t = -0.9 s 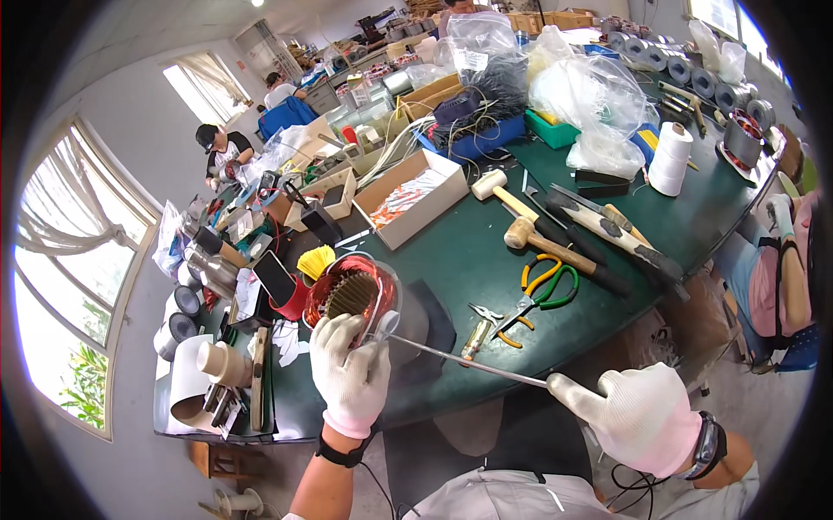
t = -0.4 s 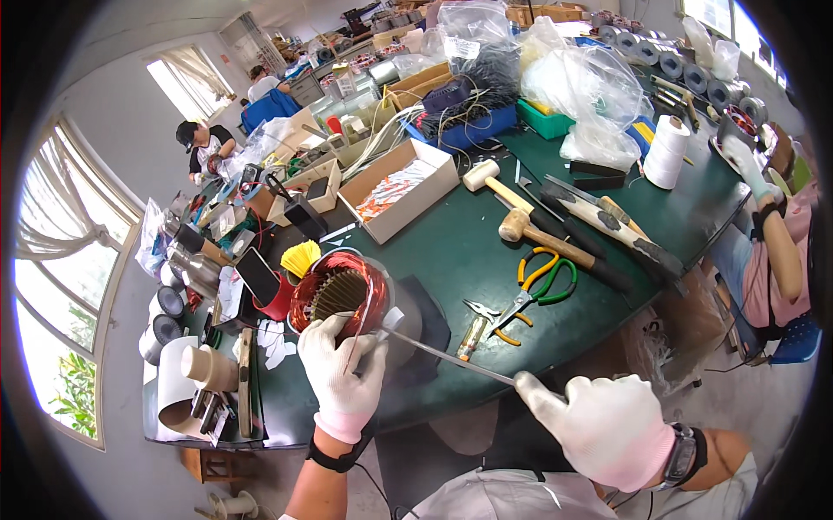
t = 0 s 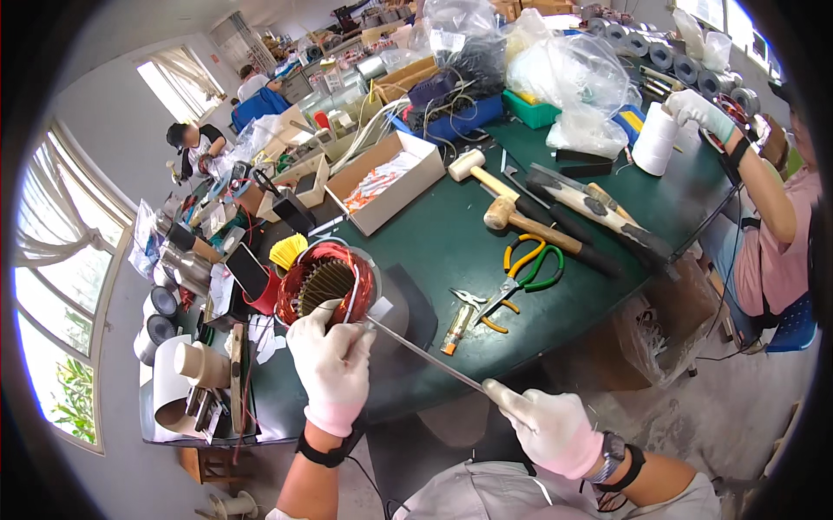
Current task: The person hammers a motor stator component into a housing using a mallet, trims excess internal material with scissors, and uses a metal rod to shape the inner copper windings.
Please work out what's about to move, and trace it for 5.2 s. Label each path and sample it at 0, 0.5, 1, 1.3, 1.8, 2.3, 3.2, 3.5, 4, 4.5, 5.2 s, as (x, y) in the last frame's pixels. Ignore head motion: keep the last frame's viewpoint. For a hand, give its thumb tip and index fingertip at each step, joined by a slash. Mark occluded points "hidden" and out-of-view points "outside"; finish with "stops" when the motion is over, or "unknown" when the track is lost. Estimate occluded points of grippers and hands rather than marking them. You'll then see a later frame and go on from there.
long thin metal rod: (427, 356) (472, 346) (463, 332) (452, 322) (436, 305) (512, 332) (436, 303) (426, 315) (513, 259) (411, 249) hidden
small grey-handled snip scissors: (377, 312) (370, 305) (364, 307) (368, 302) (371, 299) (332, 370) (378, 298) (391, 299) (351, 374) hidden hidden
motor stator with copper windings: (341, 294) (335, 292) (343, 290) (342, 287) (343, 287) (345, 294) (344, 287) (342, 286) (345, 295) (345, 295) (364, 293)
left hand: (364, 336)/(357, 331) (366, 330)/(359, 325) (357, 331)/(352, 329) (359, 330)/(353, 326) (364, 330)/(357, 324) (322, 395)/(318, 396) (367, 326)/(364, 317) (382, 327)/(377, 319) (344, 394)/(331, 390) (318, 312)/(292, 271) (284, 271)/(293, 248)
right hand: (512, 416)/(487, 384) (595, 398)/(559, 373) (586, 382)/(546, 357) (544, 372)/(517, 338) (521, 322)/(490, 309) (625, 379)/(599, 354) (542, 347)/(507, 323) (523, 363)/(497, 338) (589, 297)/(583, 282) (365, 328)/(377, 240) (345, 248)/(353, 234)

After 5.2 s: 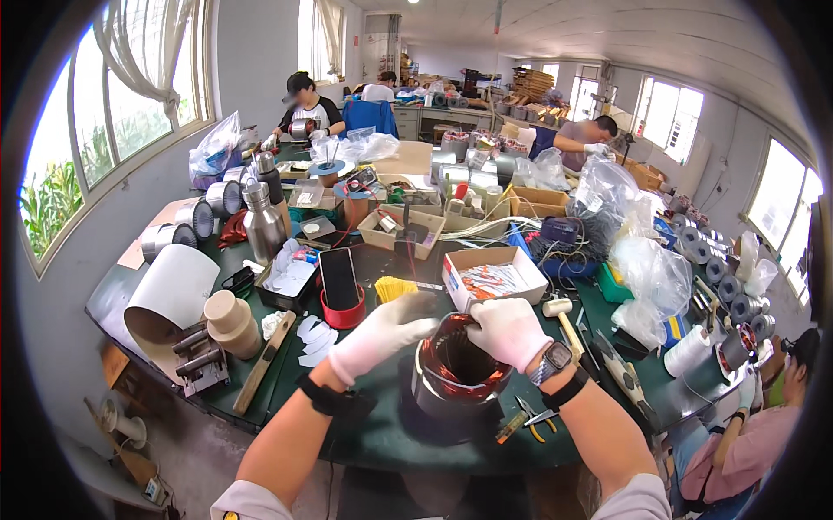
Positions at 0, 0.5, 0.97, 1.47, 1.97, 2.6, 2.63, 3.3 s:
left hand: (433, 321)/(432, 299) (342, 281)/(323, 275) (354, 277)/(323, 257) (332, 283)/(318, 269) (338, 297)/(325, 285) (336, 299)/(325, 283) (335, 296)/(324, 281) (322, 281)/(324, 271)

